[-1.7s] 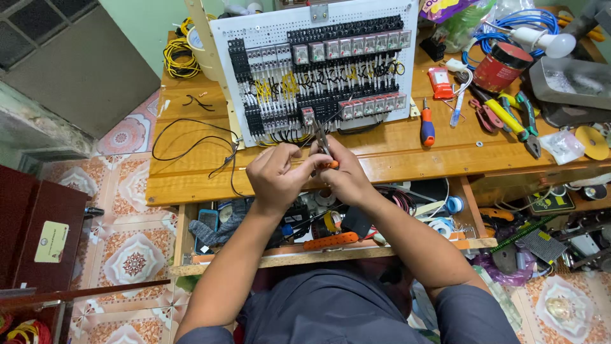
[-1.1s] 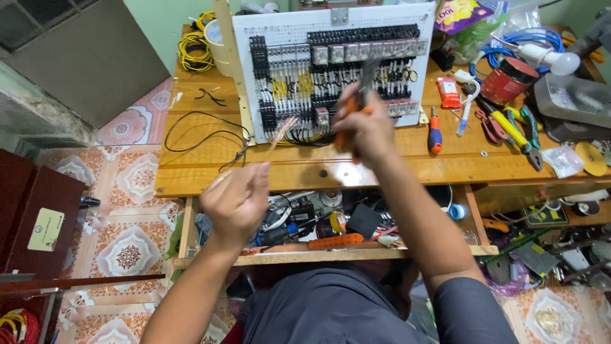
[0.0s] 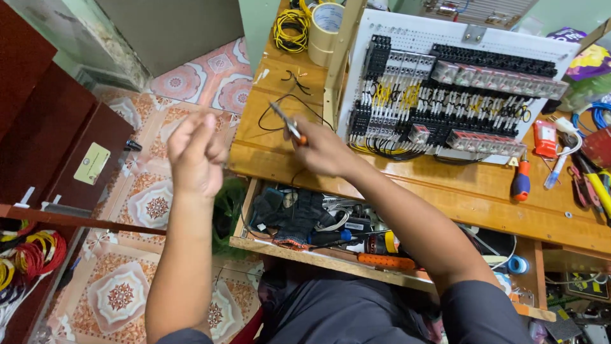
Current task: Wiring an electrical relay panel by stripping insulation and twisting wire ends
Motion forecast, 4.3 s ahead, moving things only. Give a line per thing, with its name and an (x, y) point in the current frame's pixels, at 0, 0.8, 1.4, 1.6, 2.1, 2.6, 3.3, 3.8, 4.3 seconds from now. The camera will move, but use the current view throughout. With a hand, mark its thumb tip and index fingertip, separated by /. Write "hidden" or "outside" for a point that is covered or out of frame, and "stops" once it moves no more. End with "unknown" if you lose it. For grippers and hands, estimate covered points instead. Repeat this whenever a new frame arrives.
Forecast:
orange-handled pliers: (293, 130) (315, 186) (321, 205) (330, 212) (333, 210) (341, 197) (301, 112) (311, 118) (377, 186)
short wire with bare copper strands: (210, 107) (303, 116) (265, 55) (297, 35) (292, 46) (287, 43) (229, 151) (210, 162) hidden
short black insulation scrap: hidden hidden hidden hidden (320, 183) (331, 168) (270, 120) (292, 110) (315, 100)
left hand: (208, 115)/(216, 117) (310, 131)/(306, 114) (294, 70)/(285, 53) (299, 58)/(289, 25) (303, 55)/(284, 35) (304, 61)/(289, 43) (247, 136)/(244, 112) (256, 178)/(255, 126) (360, 220)/(368, 140)
right hand: (298, 148)/(292, 142) (330, 205)/(314, 192) (336, 223)/(326, 213) (346, 230)/(334, 222) (349, 228)/(341, 216) (354, 216)/(342, 206) (293, 117)/(289, 106) (306, 134)/(290, 115) (341, 206)/(348, 177)

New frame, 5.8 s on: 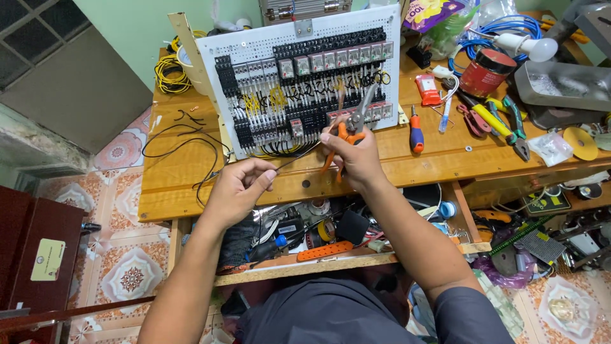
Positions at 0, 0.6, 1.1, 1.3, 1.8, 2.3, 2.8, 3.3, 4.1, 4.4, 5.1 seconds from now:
orange-handled pliers: (351, 132) (312, 165) (306, 173) (306, 173) (306, 173) (307, 174) (309, 173) (308, 170) (303, 177) (300, 178) (308, 169)
short wire with bare copper strands: (304, 153) (279, 153) (290, 152) (294, 154) (298, 152) (300, 153) (301, 152) (301, 156) (282, 171) (277, 176) (281, 161)
left hand: (273, 174)/(278, 168) (243, 145)/(251, 142) (271, 157)/(276, 154) (279, 160)/(283, 158) (283, 161)/(286, 157) (291, 164)/(291, 158) (291, 164)/(293, 159) (286, 164)/(292, 163) (301, 171)/(282, 176) (294, 170)/(279, 181) (284, 159)/(287, 159)
right hand: (319, 135)/(331, 125) (301, 177)/(293, 164) (300, 186)/(294, 175) (302, 182)/(300, 177) (299, 182)/(306, 180) (300, 181)/(308, 179) (305, 184)/(311, 185) (307, 178)/(305, 165) (301, 193)/(301, 181) (298, 197)/(300, 184) (306, 190)/(301, 179)

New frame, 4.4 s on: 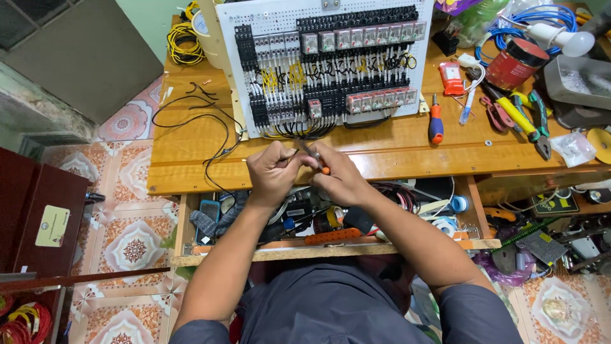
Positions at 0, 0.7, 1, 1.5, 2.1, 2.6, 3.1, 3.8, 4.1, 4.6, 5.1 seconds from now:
orange-handled pliers: (316, 159) (326, 150) (331, 147) (326, 147) (342, 133) (346, 135) (341, 138) (362, 135) (376, 147) (400, 127) (400, 127)
short wire with bare copper strands: (291, 156) (297, 140) (306, 141) (309, 133) (326, 130) (331, 136) (325, 144) (285, 145) (276, 143) (288, 145) (279, 147)
left hand: (309, 151)/(293, 161) (302, 138)/(304, 138) (306, 143)/(310, 146) (326, 149)/(308, 136) (337, 144)/(323, 136) (332, 150)/(331, 151) (323, 171)/(322, 172) (280, 160)/(281, 157) (264, 151)/(266, 149) (279, 150)/(281, 153) (266, 153)/(268, 151)
right hand: (311, 179)/(314, 165) (320, 172)/(316, 161) (320, 162)/(320, 148) (319, 164)/(320, 149) (330, 158)/(324, 139) (329, 151)/(327, 136) (321, 158)/(322, 142) (365, 148)/(352, 132) (372, 163)/(376, 138) (331, 142)/(323, 117) (299, 145)/(307, 142)

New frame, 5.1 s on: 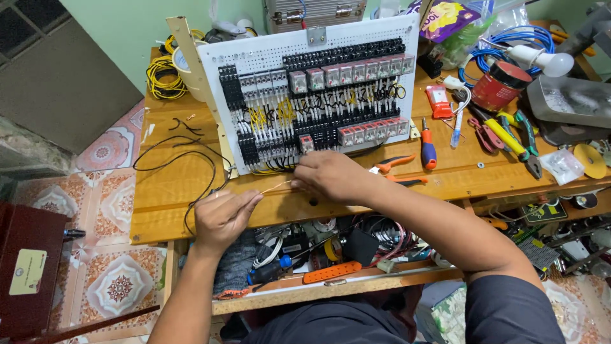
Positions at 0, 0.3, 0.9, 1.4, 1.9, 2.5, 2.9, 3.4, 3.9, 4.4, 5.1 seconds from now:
short wire with bare copper strands: (272, 188) (279, 192) (283, 192) (289, 192) (293, 192) (291, 190) (269, 174) (280, 185) (279, 179) (290, 186) (292, 177)
left hand: (259, 197)/(261, 195) (267, 200)/(270, 199) (273, 198)/(275, 196) (271, 197)/(273, 196) (271, 197)/(273, 194) (268, 195)/(270, 193) (253, 189)/(254, 188) (280, 206)/(271, 184) (285, 182)/(286, 167) (271, 176)/(277, 180) (273, 178)/(275, 181)
right hand: (294, 184)/(301, 179) (310, 190)/(317, 185) (308, 194)/(311, 191) (324, 194)/(325, 192) (337, 187)/(339, 185) (349, 180)/(352, 180) (373, 159)/(378, 162) (344, 170)/(345, 171) (296, 179)/(287, 176) (313, 186)/(306, 159) (318, 170)/(317, 165)

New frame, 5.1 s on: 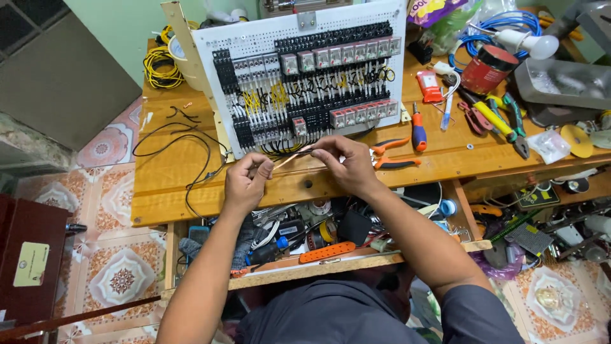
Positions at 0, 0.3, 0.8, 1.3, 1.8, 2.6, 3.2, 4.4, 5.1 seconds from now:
short wire with bare copper strands: (288, 159) (289, 161) (291, 163) (291, 165) hidden hidden (303, 158) (304, 170) (301, 166)
curved black insulation sleeve: (305, 151) (310, 149) (338, 140) (336, 144) (177, 166) (181, 160) stops
left hand: (271, 160)/(273, 164) (271, 161)/(273, 165) (271, 162)/(272, 166) (274, 164)/(275, 168) (276, 171)/(278, 171) (276, 181)/(282, 167) (297, 159)/(301, 157) (305, 174)/(308, 170) (302, 167)/(303, 163)
right hand: (314, 150)/(312, 146) (318, 144)/(317, 142) (343, 130)/(342, 132) (336, 138)/(336, 137) (200, 155)/(208, 149) (258, 181)/(253, 149) (312, 159)/(313, 156) (309, 170)/(308, 167) (306, 172)/(305, 168)

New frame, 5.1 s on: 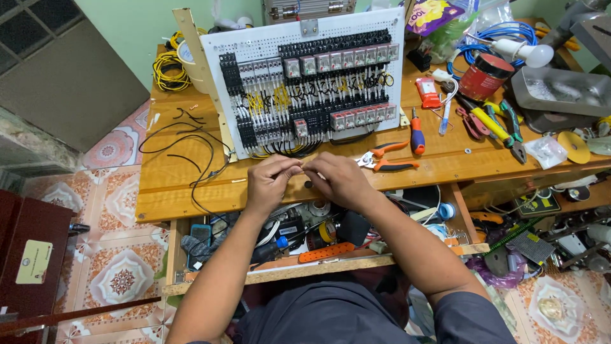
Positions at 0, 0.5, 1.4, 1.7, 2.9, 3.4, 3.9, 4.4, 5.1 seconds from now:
left hand: (303, 167)/(304, 163) (297, 168)/(297, 167) (303, 171)/(305, 169) (306, 172)/(308, 170) (311, 181)/(310, 177) (311, 187)/(312, 181) (311, 183)/(306, 164) (308, 177)/(305, 165) (309, 176)/(309, 170)

